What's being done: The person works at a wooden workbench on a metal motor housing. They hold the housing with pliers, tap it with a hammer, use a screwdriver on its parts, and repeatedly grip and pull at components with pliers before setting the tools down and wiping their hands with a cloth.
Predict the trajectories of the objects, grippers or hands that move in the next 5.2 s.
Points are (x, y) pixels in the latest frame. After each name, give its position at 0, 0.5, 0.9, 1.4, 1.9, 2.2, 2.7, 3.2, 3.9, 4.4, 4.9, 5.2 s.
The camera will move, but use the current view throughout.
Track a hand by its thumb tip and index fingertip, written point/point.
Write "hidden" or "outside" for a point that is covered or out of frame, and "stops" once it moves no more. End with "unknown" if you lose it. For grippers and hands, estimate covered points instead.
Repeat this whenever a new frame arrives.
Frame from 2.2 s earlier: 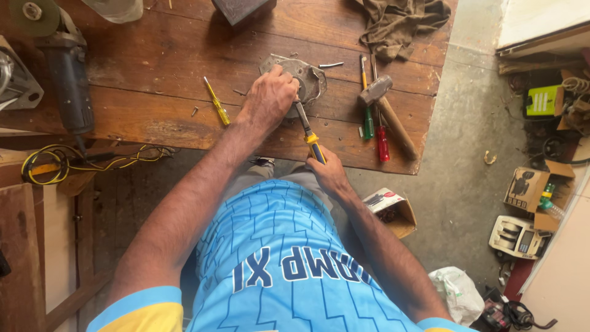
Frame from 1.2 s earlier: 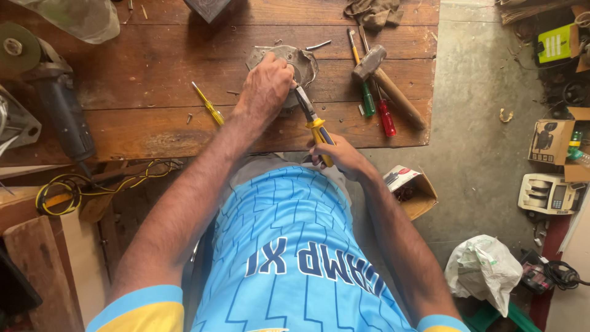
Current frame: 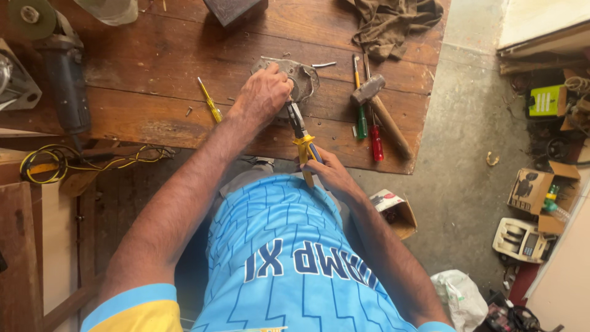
yellow and blue handled pliers: (304, 141) (305, 140) (296, 144) (305, 142) (308, 138) (312, 131) (322, 125) (324, 125) (312, 129) (324, 122) stops
left hand: (287, 95)/(282, 92) (289, 95)/(283, 92) (284, 93)/(278, 92) (290, 102)/(278, 91) (295, 102)/(281, 95) (302, 103)/(286, 97) (301, 98)/(296, 101) (303, 101)/(297, 102) (299, 105)/(287, 103) (296, 103)/(289, 102) (299, 108)/(291, 105) (295, 111)/(287, 108)
right hand: (305, 167)/(298, 157) (303, 161)/(297, 155) (292, 163)/(293, 158) (299, 162)/(298, 157) (300, 157)/(296, 154) (302, 153)/(302, 149) (314, 147)/(315, 146) (316, 147)/(315, 154) (302, 148)/(301, 149) (317, 139)/(315, 151) (323, 139)/(318, 148) (317, 154)/(316, 155)

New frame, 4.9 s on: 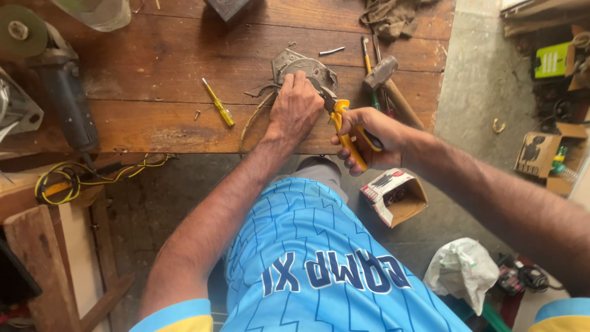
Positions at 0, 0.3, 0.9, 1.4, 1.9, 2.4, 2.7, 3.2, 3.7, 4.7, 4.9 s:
yellow and blue handled pliers: (340, 116) (336, 117) (323, 125) (338, 117) (322, 127) (334, 120) (341, 115) (318, 129) (341, 114) (330, 122) (342, 113)
right hand: (342, 132)/(337, 142) (336, 148)/(334, 148) (313, 148)/(314, 143) (331, 128)/(329, 143) (310, 151)/(310, 145) (332, 142)/(325, 151) (339, 132)/(330, 141) (305, 152)/(305, 147) (335, 122)/(327, 140) (323, 142)/(315, 149) (337, 119)/(330, 141)

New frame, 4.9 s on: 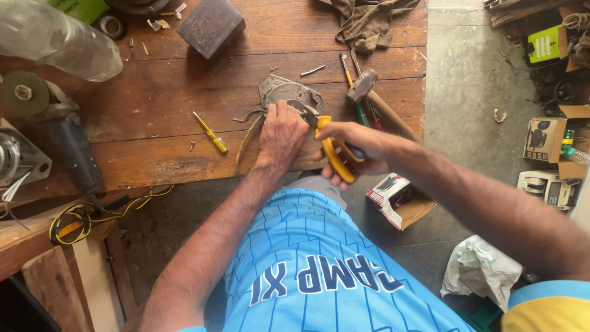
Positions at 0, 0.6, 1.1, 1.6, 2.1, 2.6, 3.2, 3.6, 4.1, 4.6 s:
yellow and blue handled pliers: (325, 130) (317, 143) (327, 140) (324, 139) (324, 139) (324, 137) (316, 145) (320, 140) (327, 136) (320, 148)
right hand: (321, 137)/(319, 158) (309, 165)/(306, 158) (329, 164)/(322, 164) (325, 164)/(317, 167) (316, 157)/(314, 157) (314, 162)/(316, 169) (304, 161)/(305, 151) (313, 167)/(310, 176) (318, 159)/(321, 167) (312, 181)/(314, 180)

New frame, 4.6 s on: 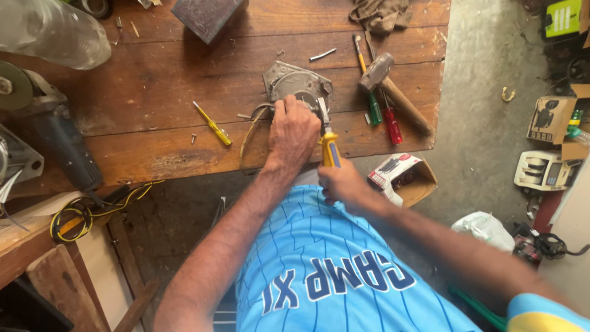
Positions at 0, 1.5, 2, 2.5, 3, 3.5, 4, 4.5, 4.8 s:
yellow and blue handled pliers: (329, 139) (340, 136) (341, 134) (317, 145) (313, 139) (334, 135) (313, 143) (329, 138) (338, 133)
right hand: (320, 175)/(323, 174) (336, 139)/(326, 165) (345, 153)/(333, 161) (308, 180)/(306, 174) (302, 166)/(302, 151) (328, 142)/(318, 162) (300, 167)/(304, 148) (325, 163)/(315, 166) (336, 153)/(328, 165)

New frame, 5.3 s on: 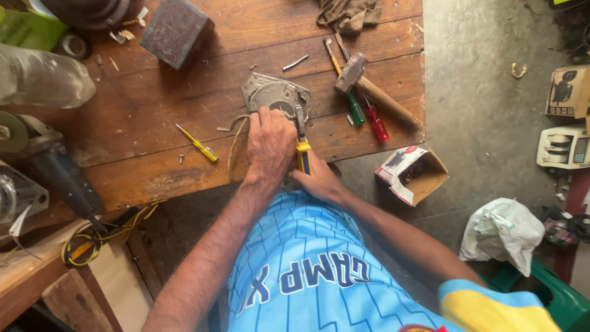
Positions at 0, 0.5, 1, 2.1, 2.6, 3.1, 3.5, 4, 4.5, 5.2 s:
yellow and blue handled pliers: (303, 148) (315, 141) (314, 140) (318, 142) (318, 141) (308, 145) (307, 140) (319, 141) (322, 137) (309, 147)
left hand: (286, 129)/(278, 126) (284, 126)/(277, 126) (285, 126)/(277, 122) (284, 124)/(276, 120) (285, 123)/(278, 118) (286, 122)/(278, 121) (289, 124)/(281, 121) (288, 119)/(280, 114) (288, 119)/(281, 113) (286, 125)/(279, 124)
right hand: (292, 172)/(296, 146) (314, 158)/(303, 173) (316, 173)/(308, 175) (314, 154)/(306, 172) (318, 144)/(305, 172) (302, 172)/(298, 171) (299, 169)/(298, 149) (319, 153)/(310, 169) (326, 143)/(317, 162) (299, 178)/(297, 164)

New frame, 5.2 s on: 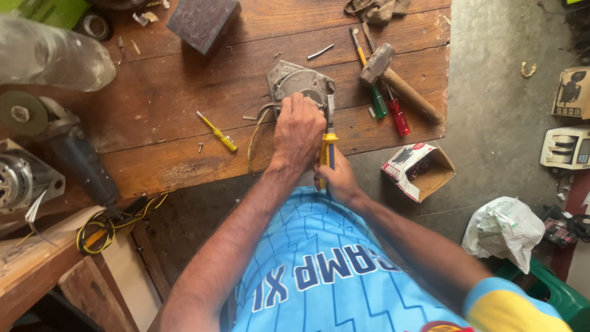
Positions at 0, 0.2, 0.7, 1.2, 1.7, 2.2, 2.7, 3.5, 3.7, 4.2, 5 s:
yellow and blue handled pliers: (330, 138) (326, 138) (345, 134) (347, 132) (330, 133) (348, 130) (328, 132) (393, 140) (403, 144) (398, 163) (364, 146)
small metal bolt: hidden hidden hidden hidden hidden hidden hidden (366, 106) (377, 121) (375, 152) (240, 289)
left hand: (309, 115)/(302, 114) (311, 117)/(303, 113) (311, 112)/(304, 108) (313, 113)/(306, 107) (315, 112)/(306, 108) (311, 108)/(304, 103) (311, 110)/(304, 105) (373, 136)/(353, 118) (403, 147)/(378, 125) (399, 178)/(380, 167) (250, 288)/(237, 286)
right hand: (319, 170)/(316, 156) (315, 164)/(314, 148) (347, 146)/(329, 159) (353, 138)/(334, 154) (318, 153)/(322, 137) (350, 143)/(336, 156) (322, 157)/(325, 140) (401, 179)/(382, 159) (412, 186)/(393, 169) (421, 201)/(396, 192) (387, 174)/(353, 154)

